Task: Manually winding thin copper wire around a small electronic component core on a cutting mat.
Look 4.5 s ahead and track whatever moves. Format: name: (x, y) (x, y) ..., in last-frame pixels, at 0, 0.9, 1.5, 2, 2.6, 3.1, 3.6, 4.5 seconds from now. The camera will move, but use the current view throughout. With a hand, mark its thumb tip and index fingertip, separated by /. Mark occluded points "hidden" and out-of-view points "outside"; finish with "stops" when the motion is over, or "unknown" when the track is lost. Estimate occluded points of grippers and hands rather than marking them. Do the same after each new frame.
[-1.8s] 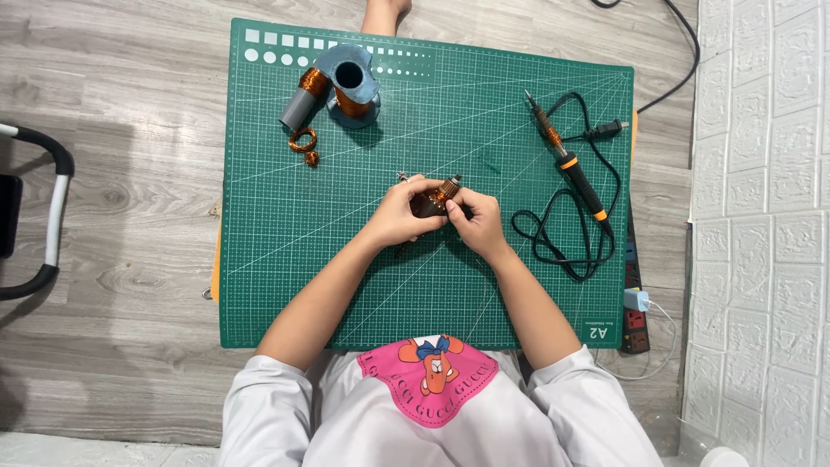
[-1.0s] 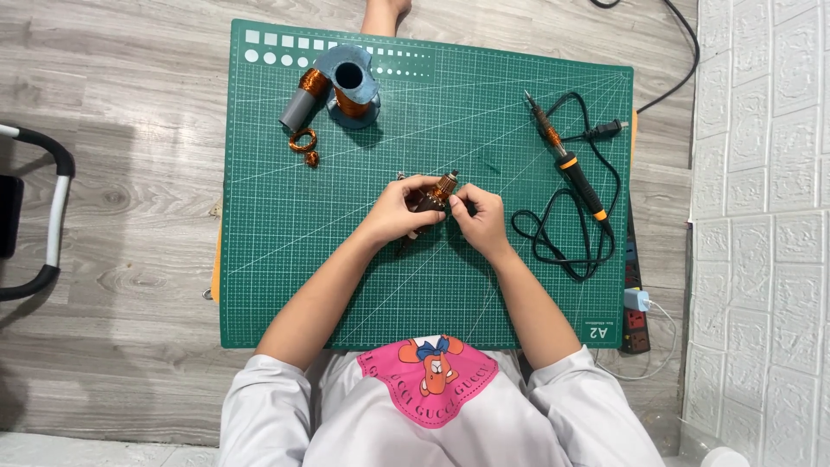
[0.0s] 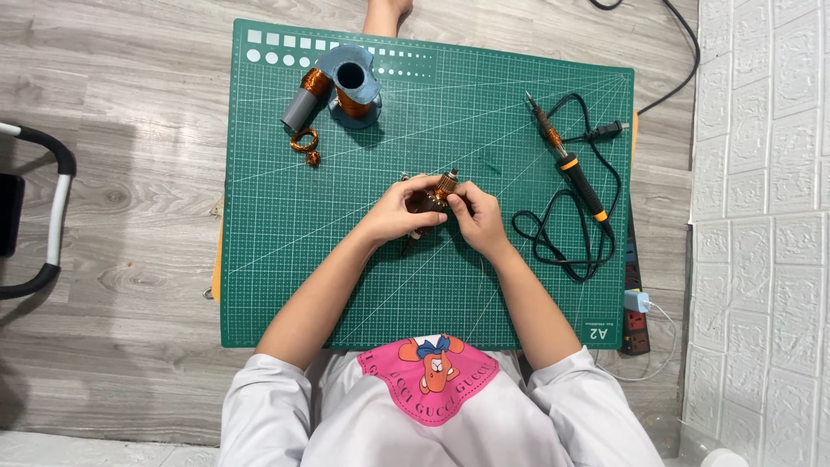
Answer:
small motor armature with copper windings: (434, 204) (433, 204) (433, 204) (433, 204) (432, 203) (441, 190) (448, 175) (455, 178)
green cutting mat on small wooden table: (428, 195) (428, 195) (428, 195) (428, 195) (428, 195) (428, 195) (428, 195) (397, 193)
left hand: (445, 224)/(449, 182) (443, 224)/(449, 181) (441, 222)/(446, 181) (440, 222)/(445, 182) (437, 222)/(444, 183) (445, 207)/(453, 164) (452, 188)/(463, 144) (223, 283)/(223, 286)
right hand: (450, 194)/(451, 206) (450, 195)/(449, 205) (449, 196)/(449, 206) (450, 195)/(449, 206) (449, 193)/(448, 204) (456, 178)/(457, 188) (462, 177)/(464, 192) (468, 171)/(469, 177)

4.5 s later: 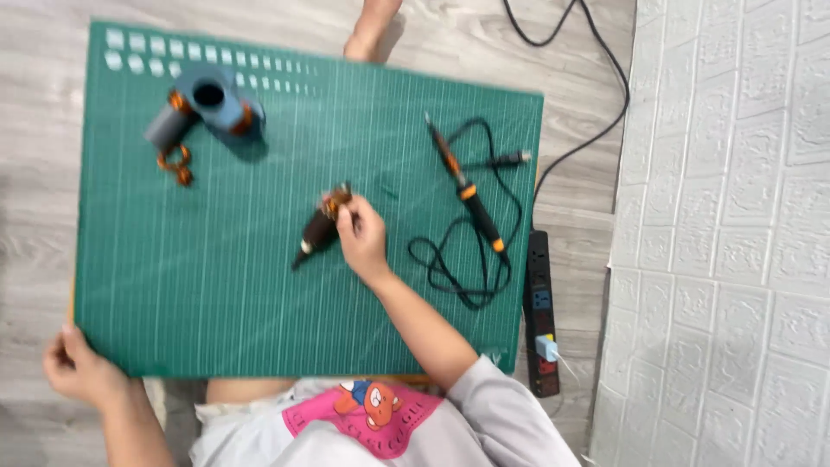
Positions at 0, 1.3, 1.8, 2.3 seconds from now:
small motor armature with copper windings: (324, 221) hidden hidden (337, 233)
right hand: (339, 213)/(340, 219) (382, 227)/(384, 220) (370, 229)/(371, 222) (364, 220)/(363, 209)

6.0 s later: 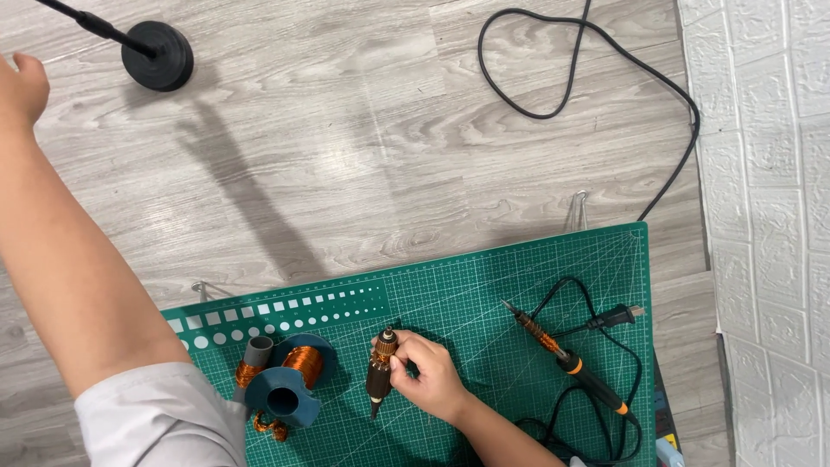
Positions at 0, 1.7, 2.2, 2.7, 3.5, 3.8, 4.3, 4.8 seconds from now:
small motor armature with copper windings: (381, 370) (383, 373) (382, 375) (388, 399) (396, 414) (408, 417) outside outside
green cutting mat on small wooden table: (421, 383) (421, 383) (421, 383) (421, 383) (436, 415) (428, 436) outside outside
left hand: (15, 51)/(12, 70) (11, 48)/(13, 58) (23, 69)/outside (169, 407)/(132, 383) outside outside outside outside
right hand: (391, 364)/(400, 367) (394, 367)/(402, 372) (392, 367)/(401, 372) (399, 382)/(407, 394) (404, 403)/(408, 410) (425, 411)/(428, 416) outside outside

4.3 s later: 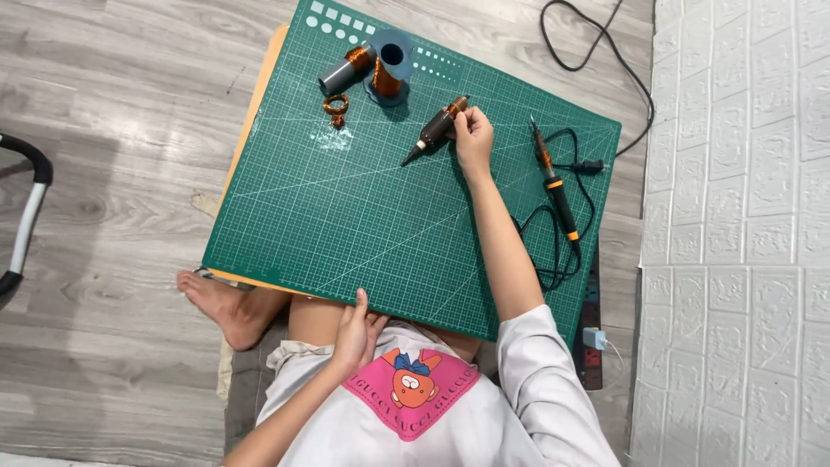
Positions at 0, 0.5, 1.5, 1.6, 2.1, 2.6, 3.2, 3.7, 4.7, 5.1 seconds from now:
small motor armature with copper windings: (440, 126) (444, 124) (434, 108) (433, 110) (434, 103) (448, 116) (446, 168) (446, 163) (440, 173) (441, 170)
green cutting mat on small wooden table: (421, 180) (417, 185) (415, 163) (411, 163) (420, 154) (431, 137) stops
left hand: (359, 288)/(368, 292) (272, 224)/(246, 212) (234, 179)/(213, 199) (232, 181)/(212, 200) (238, 184)/(221, 191) (352, 173)/(342, 142) (453, 183)/(457, 146) (455, 176)/(461, 147) (455, 170)/(453, 154) (450, 170)/(442, 160)
right hand: (459, 110)/(455, 121) (463, 107)/(459, 118) (451, 98)/(450, 107) (451, 99)/(451, 108) (449, 89)/(449, 99) (465, 101)/(460, 119) (465, 167)/(462, 179) (464, 161)/(464, 178) (450, 172)/(449, 174) (454, 169)/(452, 176)

